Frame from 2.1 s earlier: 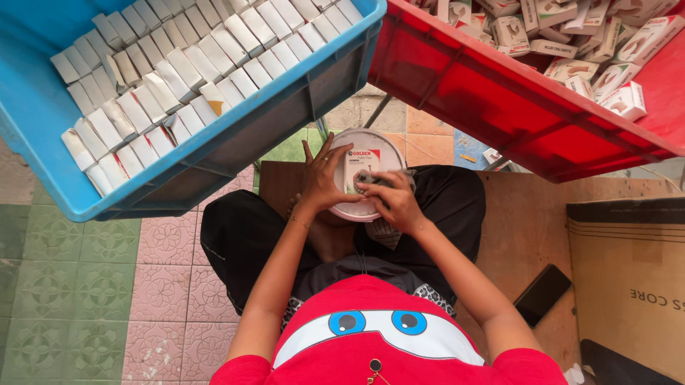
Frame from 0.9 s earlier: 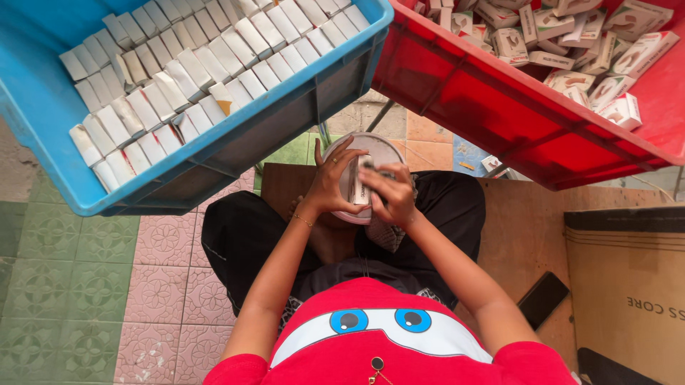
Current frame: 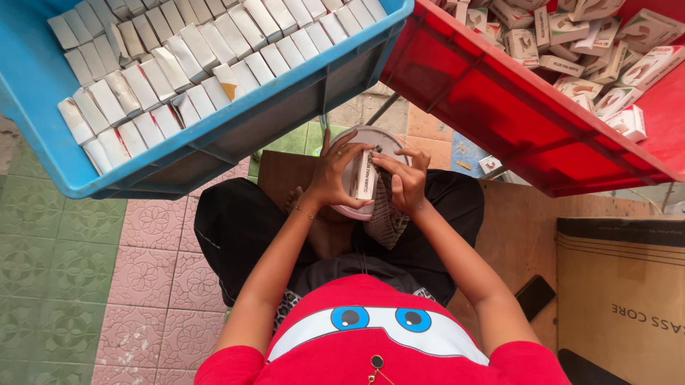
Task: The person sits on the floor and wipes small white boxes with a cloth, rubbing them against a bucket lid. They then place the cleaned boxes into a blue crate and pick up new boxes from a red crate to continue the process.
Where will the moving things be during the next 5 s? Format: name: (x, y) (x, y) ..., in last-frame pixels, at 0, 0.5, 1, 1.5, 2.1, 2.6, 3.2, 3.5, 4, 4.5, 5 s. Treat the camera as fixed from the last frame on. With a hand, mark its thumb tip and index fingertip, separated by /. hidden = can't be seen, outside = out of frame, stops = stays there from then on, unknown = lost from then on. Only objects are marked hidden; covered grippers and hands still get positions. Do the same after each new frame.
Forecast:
gray checked cloth: (384, 214) (382, 228) (382, 224) (379, 226) (381, 227) (380, 222) (381, 221) (381, 222) (379, 229) (378, 224) (381, 229)
right hand: (399, 180)/(372, 159) (372, 232)/(359, 193) (378, 207)/(367, 177) (378, 200)/(362, 187) (372, 203)/(361, 196) (376, 181)/(367, 167) (379, 188)/(363, 170) (377, 182)/(362, 165) (371, 212)/(352, 195) (377, 193)/(363, 180) (361, 211)/(352, 200)

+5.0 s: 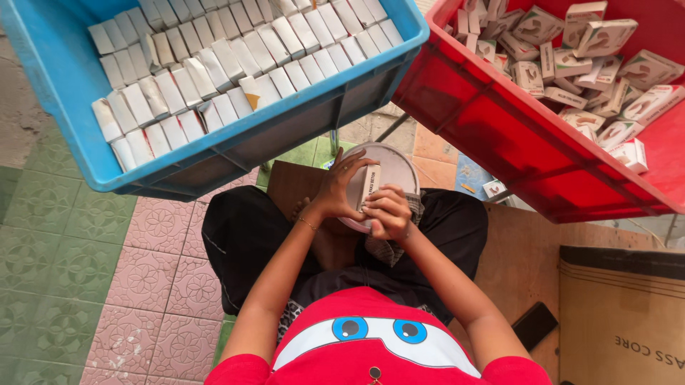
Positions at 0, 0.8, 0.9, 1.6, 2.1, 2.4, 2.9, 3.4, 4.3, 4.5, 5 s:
gray checked cloth: (389, 242) (387, 234) (387, 239) (386, 238) (417, 208) (404, 230) (415, 212) (391, 232) (385, 226) (406, 214) (383, 228)
right hand: (371, 223)/(362, 212) (378, 197)/(370, 189) (369, 215)/(361, 203) (375, 203)/(363, 196) (385, 235)/(375, 210) (375, 217)/(372, 193) (361, 224)/(358, 196) (367, 193)/(368, 168) (379, 187)/(376, 165) (360, 218)/(357, 195) (384, 194)/(381, 173)

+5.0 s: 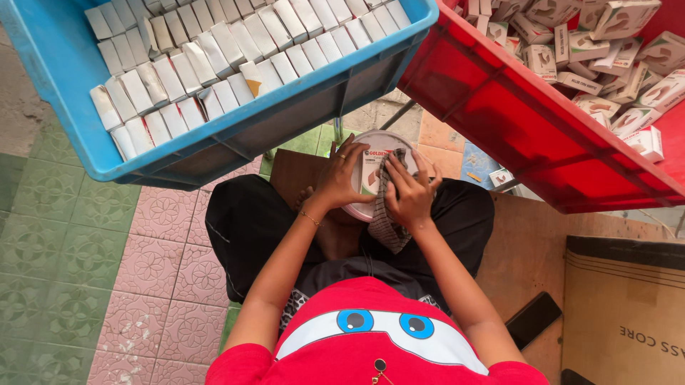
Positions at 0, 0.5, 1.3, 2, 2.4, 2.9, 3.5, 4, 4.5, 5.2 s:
gray checked cloth: (386, 219) (387, 212) (393, 216) (395, 219) (413, 207) (389, 217) stops
right hand: (388, 184)/(385, 162) (373, 198)/(370, 173) (382, 182)/(377, 167) (373, 189)/(368, 172) (364, 198)/(362, 180) (382, 177)/(378, 161) (372, 192)/(364, 178) (381, 181)/(377, 166) (370, 206)/(363, 190) (374, 200)/(376, 169)

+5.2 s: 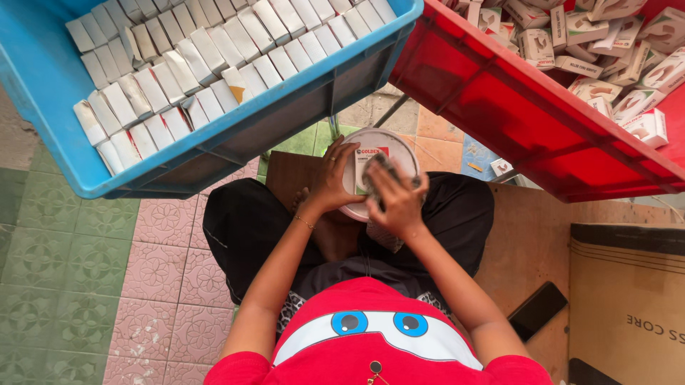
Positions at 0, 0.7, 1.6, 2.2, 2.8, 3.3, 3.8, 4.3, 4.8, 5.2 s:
small white printed boxes: (369, 170) (366, 171) (371, 166) (369, 167) (379, 170) (380, 171) (363, 171) (372, 171) (379, 167) (366, 142)
gray checked cloth: (383, 219) (385, 219) (393, 222) (410, 210) (398, 223) (396, 225) (386, 211) (395, 203) (387, 191) (387, 191)
left hand: (366, 197)/(360, 146) (366, 199)/(360, 147) (365, 197)/(360, 146) (363, 196)/(361, 145) (381, 203)/(383, 143) (378, 204)/(385, 146) (369, 201)/(372, 145) (375, 211)/(368, 144) (369, 173)/(372, 157) (351, 153)/(349, 128)
right hand: (368, 201)/(368, 169) (373, 175)/(367, 156) (365, 195)/(358, 174) (358, 189)/(360, 160) (411, 188)/(405, 181) (388, 197)/(377, 187) (382, 180)/(367, 156) (420, 165)/(412, 143) (362, 189)/(382, 161) (376, 177)/(386, 143)

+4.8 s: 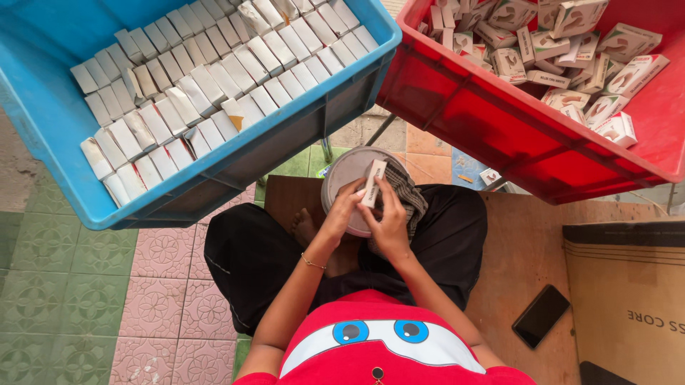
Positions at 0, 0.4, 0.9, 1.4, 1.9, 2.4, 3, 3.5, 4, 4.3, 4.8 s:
small white printed boxes: (372, 184) (359, 161) (239, 32) (225, 21) (232, 21) (241, 17) (238, 23) hidden hidden hidden hidden
left hand: (364, 190)/(366, 175) (346, 172)/(343, 149) (214, 46)/(213, 17) outside outside/(228, 10) outside/(228, 17) outside/(216, 9) outside (477, 42)/(473, 26) (585, 46)/(584, 34) (675, 104)/(640, 105)
right hand: (358, 205)/(375, 177) (371, 192)/(377, 161) (242, 119)/(267, 44) (227, 15)/(226, 4) (224, 59)/(233, 31) (234, 65)/(237, 35) (243, 58)/(239, 33) (251, 12)/outside (545, 63)/(529, 50) (668, 80)/(660, 74) (638, 116)/(637, 126)

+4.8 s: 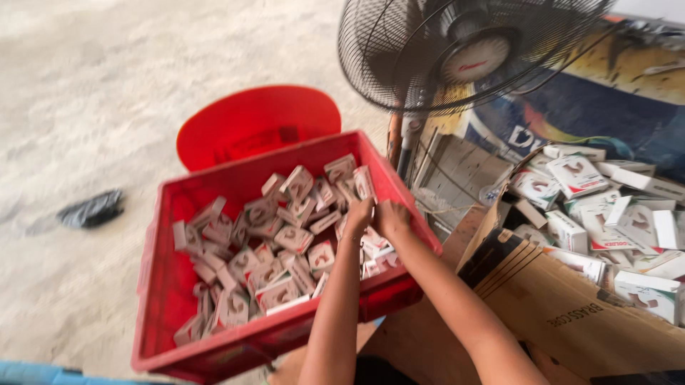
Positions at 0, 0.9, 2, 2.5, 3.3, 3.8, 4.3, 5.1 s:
small white printed boxes: (375, 237) (370, 218) outside outside outside outside outside outside
left hand: (378, 200)/(369, 205) (355, 187)/(363, 214) outside/(211, 365) outside outside outside outside outside
right hand: (372, 216)/(380, 218) (379, 213)/(376, 213) outside/(268, 344) outside outside outside outside outside

